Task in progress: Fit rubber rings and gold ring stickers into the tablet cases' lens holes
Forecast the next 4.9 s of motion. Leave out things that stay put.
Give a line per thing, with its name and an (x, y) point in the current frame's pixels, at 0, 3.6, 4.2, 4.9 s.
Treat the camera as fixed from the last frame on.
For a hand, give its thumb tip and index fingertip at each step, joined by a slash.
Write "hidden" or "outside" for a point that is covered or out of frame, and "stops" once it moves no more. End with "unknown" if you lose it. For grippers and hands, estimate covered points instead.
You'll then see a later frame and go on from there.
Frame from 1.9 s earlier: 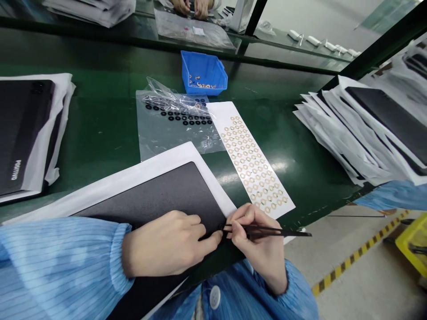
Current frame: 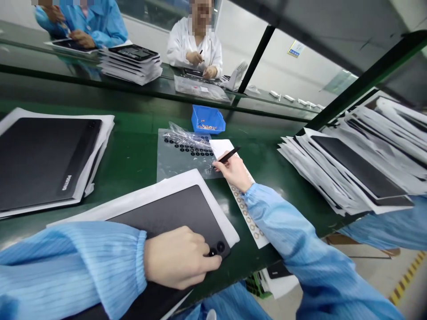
black tweezers: (228, 156) (273, 148) (408, 214) hidden
black tablet case on white wrap: (143, 244) (25, 167) hidden hidden
left hand: (202, 271)/(212, 263) (106, 146)/(95, 146) (207, 201)/(220, 187) (211, 202)/(213, 193)
right hand: (212, 162)/(217, 165) (264, 144)/(250, 159) (381, 192)/(370, 204) (398, 193)/(387, 192)

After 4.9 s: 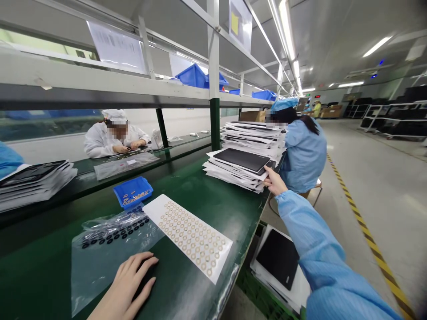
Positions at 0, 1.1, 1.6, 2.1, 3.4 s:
left hand: (151, 278)/(158, 263) (151, 274)/(159, 260) (152, 273)/(160, 258) (152, 271)/(160, 258) (153, 269)/(160, 262)
right hand: (264, 165)/(261, 167) (257, 160)/(253, 163) (253, 162)/(250, 165) (248, 161)/(246, 163) (246, 162)/(250, 167)

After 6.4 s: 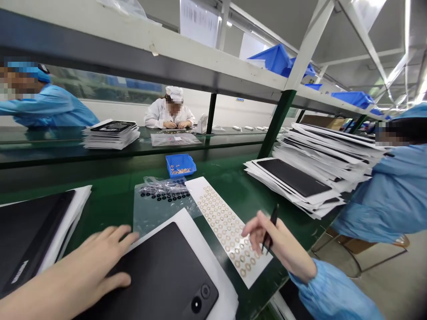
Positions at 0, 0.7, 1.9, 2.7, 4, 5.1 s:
black tweezers: (270, 229) (231, 195) (220, 174) (227, 241) (234, 255) (243, 274)
black tablet case on white wrap: (153, 284) (147, 300) (146, 300) outside outside outside
gold ring sticker: hidden hidden (208, 184) (208, 280) (206, 287) (210, 283)
left hand: (134, 266)/(140, 238) (178, 266)/(187, 234) (177, 258)/(183, 230) (179, 258)/(182, 230) (190, 313)/(203, 308) (199, 311)/(208, 291)
right hand: (256, 209)/(243, 236) (225, 177)/(224, 196) (212, 174)/(214, 179) (217, 235)/(222, 248) (223, 252)/(226, 269) (230, 271)/(228, 274)

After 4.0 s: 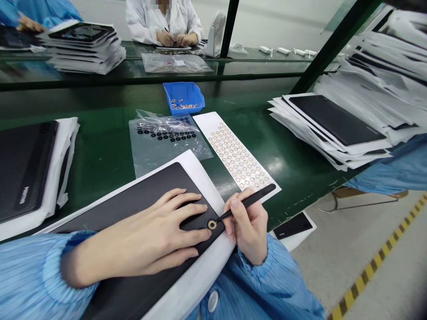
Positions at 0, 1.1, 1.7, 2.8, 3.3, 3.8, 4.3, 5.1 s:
black tweezers: (248, 201) (257, 220) (259, 227) (164, 79) (138, 131) (148, 123) (142, 127) (141, 128)
black tablet case on white wrap: (137, 240) (136, 239) (134, 240) (149, 231) (148, 225) stops
left hand: (196, 244)/(209, 238) (205, 243)/(215, 227) (202, 241)/(207, 221) (166, 173)/(171, 166) (142, 132)/(141, 135) (146, 134)/(146, 137) stops
right hand: (234, 197)/(235, 211) (241, 215)/(239, 218) (241, 225)/(238, 227) (162, 91)/(164, 95) (144, 130)/(139, 128) (147, 126)/(150, 123) (141, 132)/(144, 134) (140, 134)/(149, 137)

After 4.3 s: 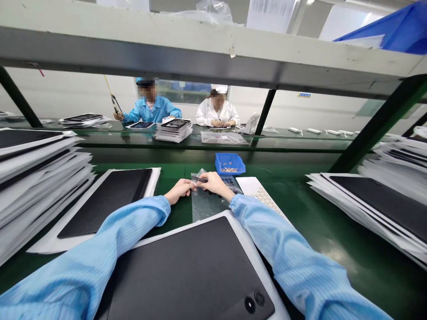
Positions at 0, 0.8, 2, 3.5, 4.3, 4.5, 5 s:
black tweezers: (199, 180) (198, 181) (280, 275) (319, 313) (309, 301) stops
black tablet case on white wrap: (183, 276) (183, 276) (183, 276) (175, 285) stops
black rubber ring: hidden hidden (263, 289) (261, 296) (259, 298) stops
left hand: (198, 184)/(196, 185) (198, 184)/(197, 186) (193, 183)/(193, 179) (236, 308)/(259, 316) (232, 307)/(252, 316) (232, 309)/(252, 319) (231, 308)/outside
right hand: (197, 184)/(199, 186) (196, 185)/(201, 188) (262, 278)/(267, 287) (279, 284)/(277, 296) (268, 285)/(277, 302) stops

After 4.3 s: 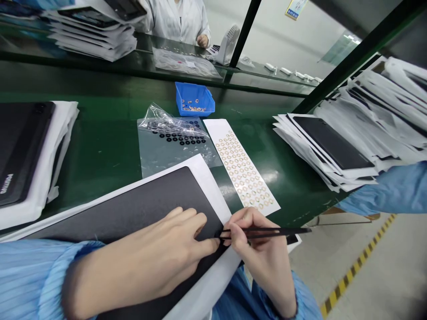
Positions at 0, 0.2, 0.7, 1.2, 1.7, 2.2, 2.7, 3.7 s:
black tweezers: (264, 232) (264, 231) (261, 232) (260, 229) (263, 232) (258, 228) (254, 229) (221, 132)
left hand: (191, 251)/(211, 252) (192, 253)/(211, 254) (191, 252)/(211, 255) (191, 252)/(210, 255) (191, 253)/(210, 254) (191, 254)/(214, 255) (192, 253)/(213, 255) (193, 245)/(196, 254)
right hand: (229, 225)/(235, 238) (228, 226)/(235, 240) (229, 226)/(236, 238) (226, 228)/(233, 238) (228, 226)/(234, 238) (233, 226)/(237, 234) (230, 231)/(233, 235) (202, 138)/(208, 143)

